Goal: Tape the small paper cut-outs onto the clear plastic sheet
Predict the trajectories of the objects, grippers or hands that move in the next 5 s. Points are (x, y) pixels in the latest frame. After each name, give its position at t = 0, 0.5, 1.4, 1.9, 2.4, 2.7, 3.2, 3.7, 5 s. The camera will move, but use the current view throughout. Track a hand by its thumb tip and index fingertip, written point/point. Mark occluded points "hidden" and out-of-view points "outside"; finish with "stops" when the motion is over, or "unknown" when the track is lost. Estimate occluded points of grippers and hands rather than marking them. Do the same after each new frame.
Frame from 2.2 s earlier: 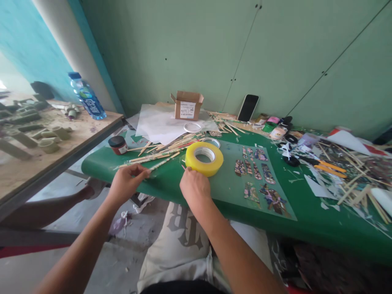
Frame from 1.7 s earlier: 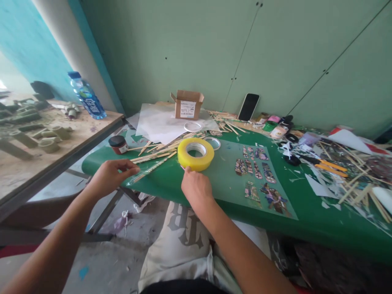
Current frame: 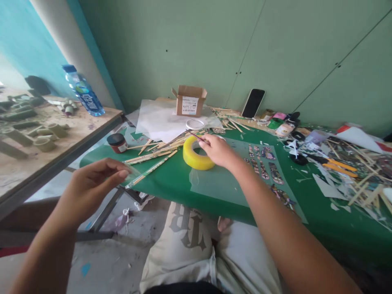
thin red craft knife: (198, 138) (200, 170) (194, 168) (204, 173) stops
strip of clear tape: (132, 174) (152, 172) (154, 180) (267, 209) (307, 232) (302, 230) (291, 212) (281, 187) (258, 184)
left hand: (129, 172)/(127, 172) (139, 178)/(149, 168) (144, 183)/(158, 171) (247, 225)/(267, 209) (295, 239)/(303, 226) (277, 225)/(269, 208) (269, 214)/(288, 207) (264, 225)/(273, 198) (248, 210)/(260, 202)
right hand: (200, 144)/(196, 144) (206, 178)/(202, 178) (198, 171)/(202, 173) (289, 202)/(251, 196) (366, 237)/(345, 230) outside/(381, 261) (324, 219)/(317, 214) (299, 169)/(296, 175) (250, 163)/(246, 164)

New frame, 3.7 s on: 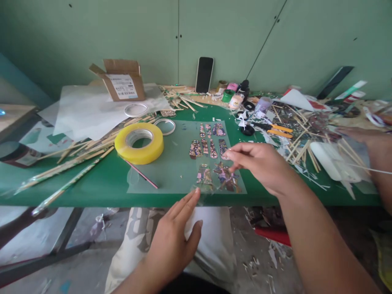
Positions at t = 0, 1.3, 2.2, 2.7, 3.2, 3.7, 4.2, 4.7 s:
strip of clear tape: (213, 174) (201, 173) (200, 172) (201, 173) (200, 177) (203, 175) stops
left hand: (196, 219)/(202, 190) (190, 203)/(200, 191) (191, 201)/(200, 189) (192, 201)/(199, 189) (197, 199)/(199, 189) (197, 201)/(200, 192) (190, 189)/(196, 183) (197, 180)/(203, 168)
right hand: (223, 153)/(224, 159) (193, 151)/(191, 152) (194, 151)/(189, 148) (193, 152)/(190, 149) (187, 158)/(182, 148) (182, 141)/(188, 128) (201, 139)/(195, 135) (208, 213)/(206, 191)

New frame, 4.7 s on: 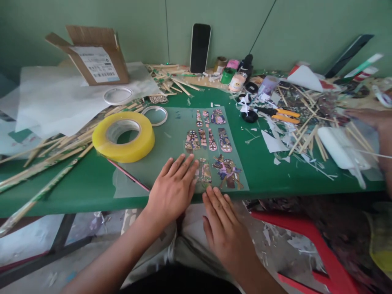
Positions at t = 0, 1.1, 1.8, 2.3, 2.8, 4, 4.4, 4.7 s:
thin red craft knife: (130, 176) (114, 184) (89, 195) (71, 222) (71, 222) (71, 222) (71, 222) (91, 212)
strip of clear tape: hidden hidden hidden hidden (98, 165) (78, 155) (79, 165) (80, 168)
left hand: (194, 178)/(200, 164) (98, 159)/(95, 161) (89, 160)/(90, 164) (87, 162)/(95, 164) (96, 171)/(98, 165) (46, 165)/(51, 167) (42, 183)/(49, 179) (48, 190)/(56, 174)
right hand: (208, 214)/(204, 193) (130, 187)/(138, 183) (132, 172)/(131, 165) (97, 158)/(92, 151) (101, 161)/(90, 156) (157, 147)/(138, 145) (159, 153)/(146, 150) (158, 178)/(157, 179)

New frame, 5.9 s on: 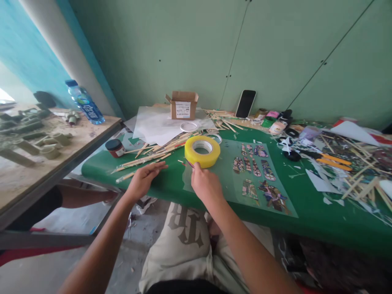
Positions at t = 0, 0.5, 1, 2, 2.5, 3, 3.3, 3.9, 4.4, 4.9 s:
left hand: (162, 169)/(166, 163) (162, 168)/(166, 162) (162, 168)/(166, 163) (160, 165)/(164, 161) (150, 160)/(154, 156) (160, 149)/(164, 137) (169, 151)/(171, 141) (172, 152)/(173, 143) (170, 152)/(172, 144) (169, 161)/(178, 146)

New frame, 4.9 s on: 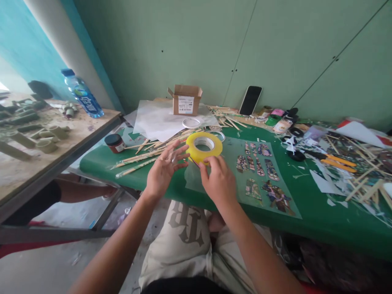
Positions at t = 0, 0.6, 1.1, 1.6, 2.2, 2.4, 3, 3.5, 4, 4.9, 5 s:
thin red craft knife: (195, 163) (206, 166) stops
strip of clear tape: (174, 158) (254, 221) (263, 227) (277, 168) (261, 154) (258, 151) (248, 152) (247, 154) stops
left hand: (172, 158)/(181, 142) (221, 235)/(263, 229) (232, 234)/(247, 238) (265, 173)/(265, 156) (253, 161)/(250, 162) (252, 159)/(249, 159) (242, 162)/(240, 154) (242, 162)/(239, 153) (239, 161)/(237, 153) (243, 166)/(244, 169) (244, 169)/(245, 170)
right hand: (202, 163)/(203, 164) (270, 213)/(262, 224) (280, 224)/(275, 212) (298, 157)/(288, 157) (273, 145)/(269, 148) (267, 141)/(263, 143) (252, 141)/(250, 135) (249, 143)/(248, 138) (248, 144)/(246, 139) (244, 146)/(243, 141) (244, 145)/(242, 141)

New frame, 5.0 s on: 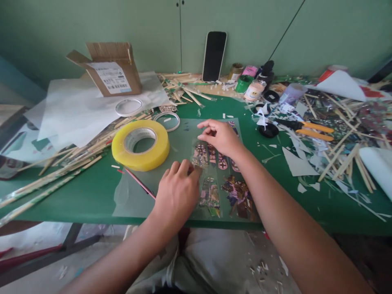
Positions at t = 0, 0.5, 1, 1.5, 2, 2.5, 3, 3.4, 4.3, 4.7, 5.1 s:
strip of clear tape: (202, 153) (200, 151) (201, 151) (199, 150) (199, 158) (199, 157) (198, 156) (197, 160) (189, 161) stops
left hand: (195, 176)/(199, 172) (195, 185)/(208, 165) (193, 185)/(205, 165) (194, 184)/(203, 164) (208, 200)/(210, 182) (208, 202)/(210, 185) (210, 191)/(208, 170) (211, 195)/(211, 176) (113, 168)/(113, 166) (109, 166)/(113, 168) (109, 172)/(110, 174)
right hand: (198, 137)/(197, 130) (199, 138)/(197, 132) (199, 139)/(197, 134) (212, 126)/(207, 125) (200, 151)/(192, 142) (193, 143)/(196, 126) (197, 145)/(192, 133) (182, 146)/(184, 128) (139, 192)/(147, 190) (148, 190)/(152, 191) (124, 175)/(127, 156)

